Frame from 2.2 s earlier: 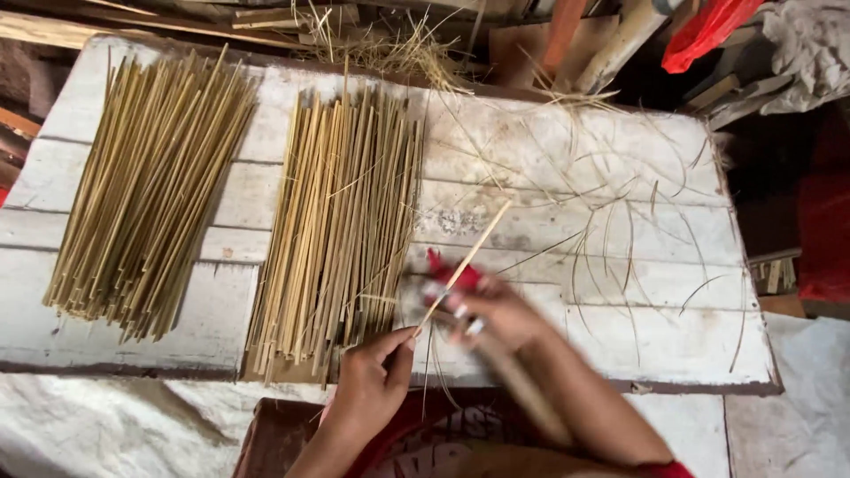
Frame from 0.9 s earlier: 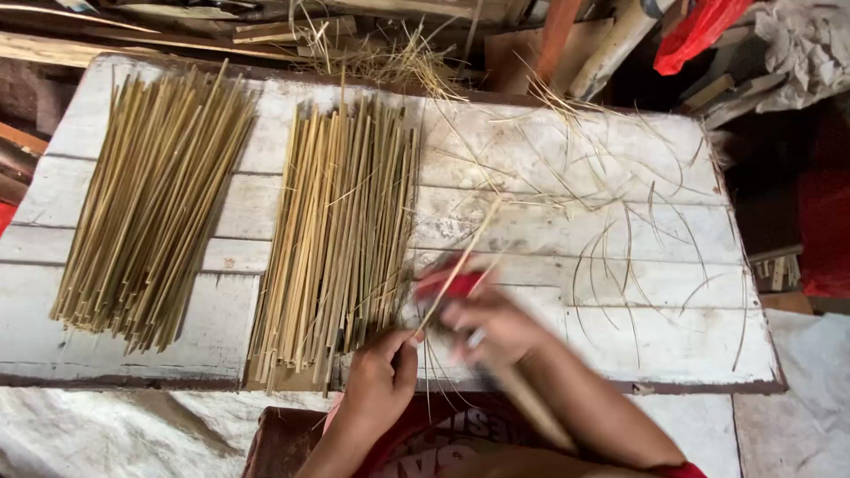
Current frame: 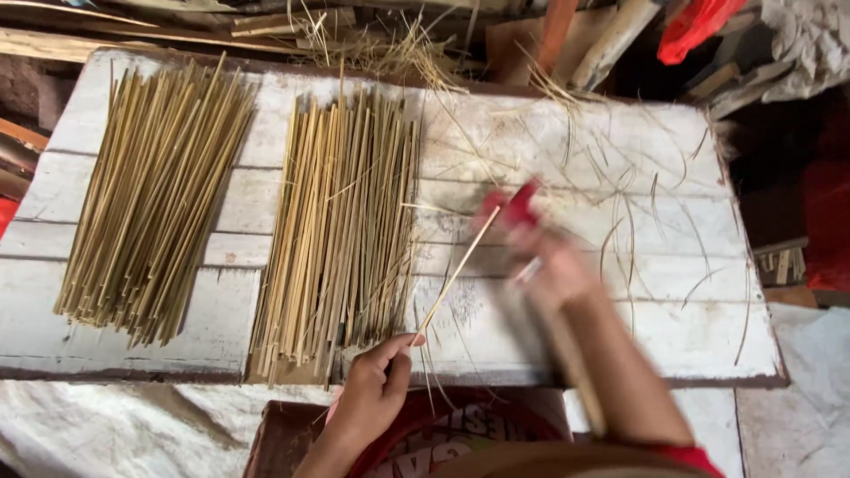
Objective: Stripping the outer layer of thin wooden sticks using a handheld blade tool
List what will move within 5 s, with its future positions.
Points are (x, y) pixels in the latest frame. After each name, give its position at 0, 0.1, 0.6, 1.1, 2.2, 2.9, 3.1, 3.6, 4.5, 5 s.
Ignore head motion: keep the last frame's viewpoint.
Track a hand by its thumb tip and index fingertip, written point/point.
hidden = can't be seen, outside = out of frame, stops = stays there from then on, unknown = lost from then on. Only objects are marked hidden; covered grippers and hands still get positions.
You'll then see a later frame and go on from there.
knife with long wooden handle: (552, 325) (488, 379) (498, 372) (515, 365) (553, 359) (568, 356) (477, 393) (488, 370) (489, 383) (517, 340)
thin bamboo stick: (454, 276) (455, 281) (456, 281) (452, 296) (415, 336) (364, 387) (363, 382) (336, 374) (320, 386) (224, 242)
left hand: (409, 356)/(423, 335) (412, 355)/(429, 337) (409, 355)/(432, 350) (402, 362)/(426, 361) (410, 351)/(417, 346) (399, 353)/(404, 347) (405, 345)/(406, 337) (373, 348)/(375, 343) (366, 354)/(365, 356) (264, 285)/(256, 290)
right hand: (505, 248)/(484, 230) (445, 316)/(434, 301) (445, 316)/(424, 298) (458, 308)/(438, 288) (509, 271)/(497, 256) (530, 264)/(515, 241) (435, 335)/(414, 325) (449, 290)/(432, 273) (444, 300)/(431, 272) (528, 231)/(452, 244)

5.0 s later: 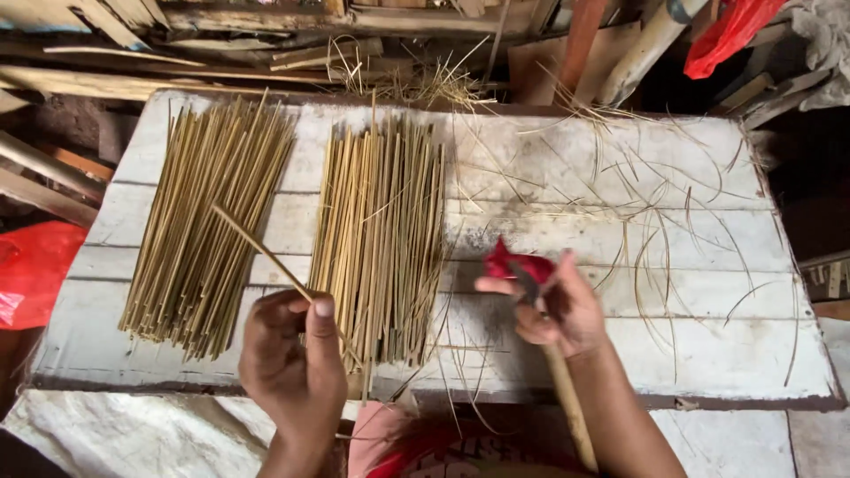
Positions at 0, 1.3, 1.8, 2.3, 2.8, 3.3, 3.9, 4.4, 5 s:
knife with long wooden handle: (558, 366) (607, 315) (563, 344) (545, 366) (517, 379) (572, 339) (456, 287) (483, 267) (589, 358)
thin bamboo stick: (286, 274) (498, 280) (495, 271) (488, 279) (483, 272) (447, 327) (240, 254) (252, 251) (252, 251)
left hand: (320, 313)/(312, 317) (434, 362)/(427, 385) (432, 364)/(432, 384) (438, 360)/(446, 374) (435, 354)/(444, 371) (368, 417)/(364, 436) (232, 327)/(225, 321) (229, 300)/(220, 299) (331, 269)/(338, 277)
right hand: (566, 259)/(490, 271) (549, 224)/(531, 213) (503, 279)/(474, 249) (482, 301)/(456, 271) (462, 336)/(439, 317) (516, 267)/(503, 263) (365, 204)/(353, 196) (414, 185)/(408, 178) (555, 301)/(540, 289)

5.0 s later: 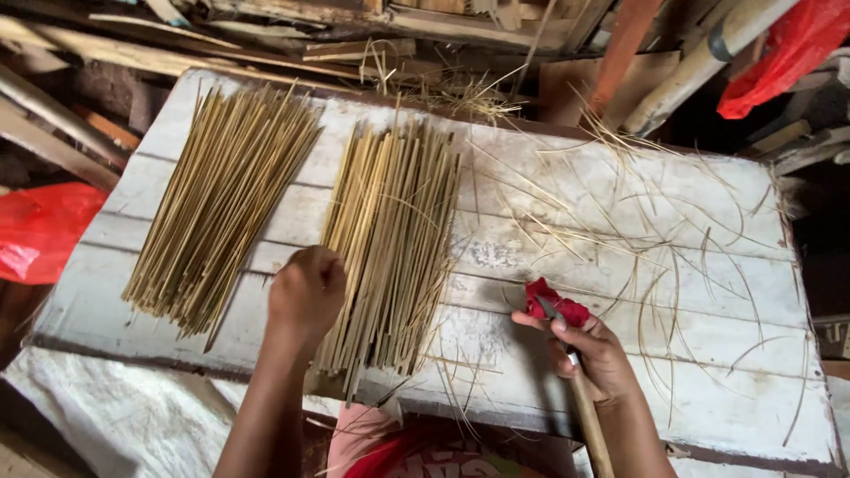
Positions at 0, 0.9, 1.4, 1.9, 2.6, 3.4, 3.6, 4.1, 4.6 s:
knife with long wooden handle: (582, 392) (600, 393) (558, 409) (563, 412) (623, 378) (608, 388) (531, 412) (529, 410) (515, 411)
thin bamboo stick: hidden (522, 307) (525, 297) (522, 305) (515, 314) (506, 296) (519, 293) (522, 297) (521, 300)
left hand: (333, 267)/(339, 276) (445, 375)/(452, 364) (454, 374)/(462, 356) (450, 382)/(463, 373) (433, 388)/(450, 388) (439, 375)/(445, 362) (452, 370)/(457, 354) (446, 368)/(452, 360) (443, 364)/(447, 358)
right hand: (554, 329)/(540, 314) (546, 295)/(524, 268) (507, 330)/(480, 294) (516, 333)/(492, 302) (582, 279)/(552, 249) (588, 286)/(572, 255) (487, 347)/(469, 330) (502, 336)/(494, 335) (495, 345)/(484, 334)

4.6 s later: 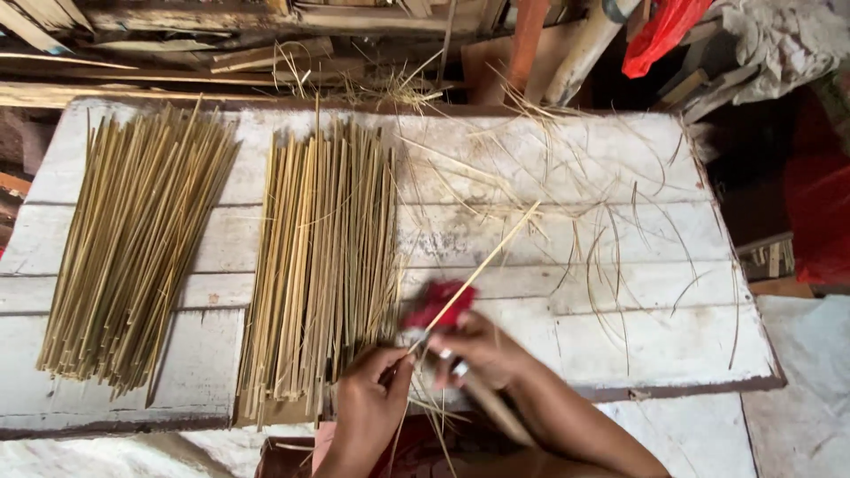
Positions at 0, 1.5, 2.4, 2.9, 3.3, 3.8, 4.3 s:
knife with long wooden handle: (481, 392) (542, 357) (544, 360) (514, 375) (515, 371) (507, 388) (500, 392)
thin bamboo stick: (470, 281) (465, 292) (449, 305) (411, 350) (415, 361) (405, 383) (408, 385)
left hand: (404, 361)/(407, 354) (399, 363)/(393, 358) (379, 378)/(372, 370) (407, 362)/(410, 351) (419, 361)/(424, 356) (424, 364)/(432, 361) (425, 364)/(437, 368)
right hand: (452, 332)/(440, 323) (494, 280)/(495, 285) (488, 280)/(466, 256) (453, 310)/(435, 292) (467, 301)/(458, 297) (458, 329)/(441, 311) (454, 338)/(439, 321)

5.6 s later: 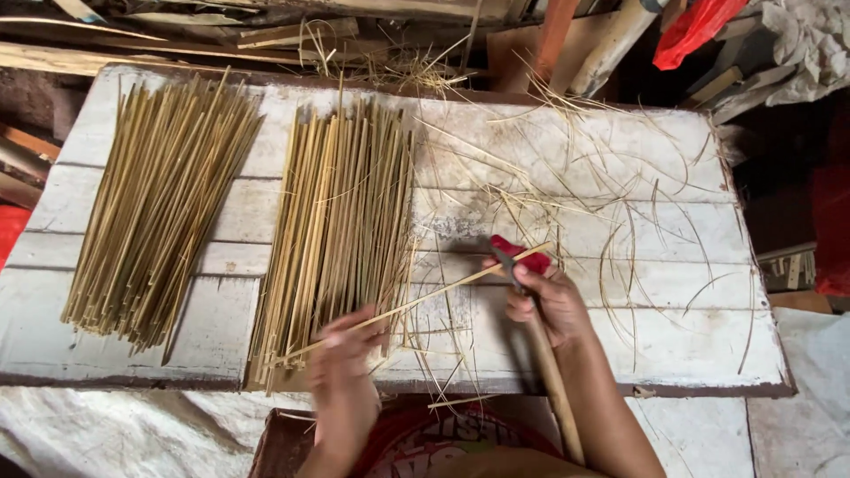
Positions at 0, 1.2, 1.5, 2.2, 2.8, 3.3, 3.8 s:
knife with long wooden handle: (545, 353) (572, 324) (512, 365) (519, 370) (493, 374) (520, 342) (553, 324)
thin bamboo stick: (414, 303) (460, 297) (457, 287) (453, 293) (452, 284) (442, 290) (442, 311)
left hand: (343, 334)/(357, 328) (411, 359)/(417, 352) (408, 354)/(417, 350) (411, 358)/(416, 332) (409, 355)/(418, 338) (395, 366)/(405, 351) (388, 376)/(403, 363)
right hand: (518, 274)/(499, 260) (519, 242)/(501, 224) (459, 303)/(443, 287) (472, 288)/(461, 263) (443, 318)/(426, 304) (450, 277)/(436, 253) (502, 239)/(488, 230)

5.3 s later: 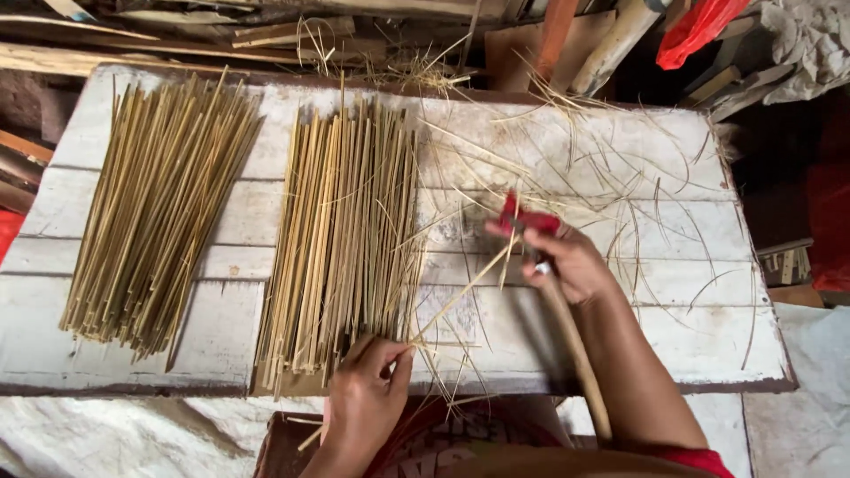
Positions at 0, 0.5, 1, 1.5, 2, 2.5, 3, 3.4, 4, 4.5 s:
knife with long wooden handle: (568, 332) (551, 343) (546, 357) (544, 362) (508, 377) (560, 375) (575, 359) (523, 381) (557, 364) (528, 382)
thin bamboo stick: (418, 336) (402, 346) (403, 356) (383, 381) (374, 381) (454, 277) (481, 318) (480, 282) (471, 301) (472, 296)
left hand: (407, 350)/(404, 352) (399, 348)/(397, 351) (405, 349)/(404, 342) (419, 350)/(423, 343) (422, 341)/(422, 334) (390, 265)/(402, 257) (454, 373)/(463, 345) (424, 361)/(429, 351) (412, 372)/(421, 371) (409, 365)/(416, 360)
right hand: (515, 240)/(493, 220) (494, 267)/(482, 257) (498, 279)/(488, 276) (503, 277)/(474, 265) (462, 321)/(444, 304) (535, 294)/(525, 274) (543, 267)/(519, 253) (465, 314)/(440, 283) (499, 291)/(478, 276) (475, 314)/(454, 291)

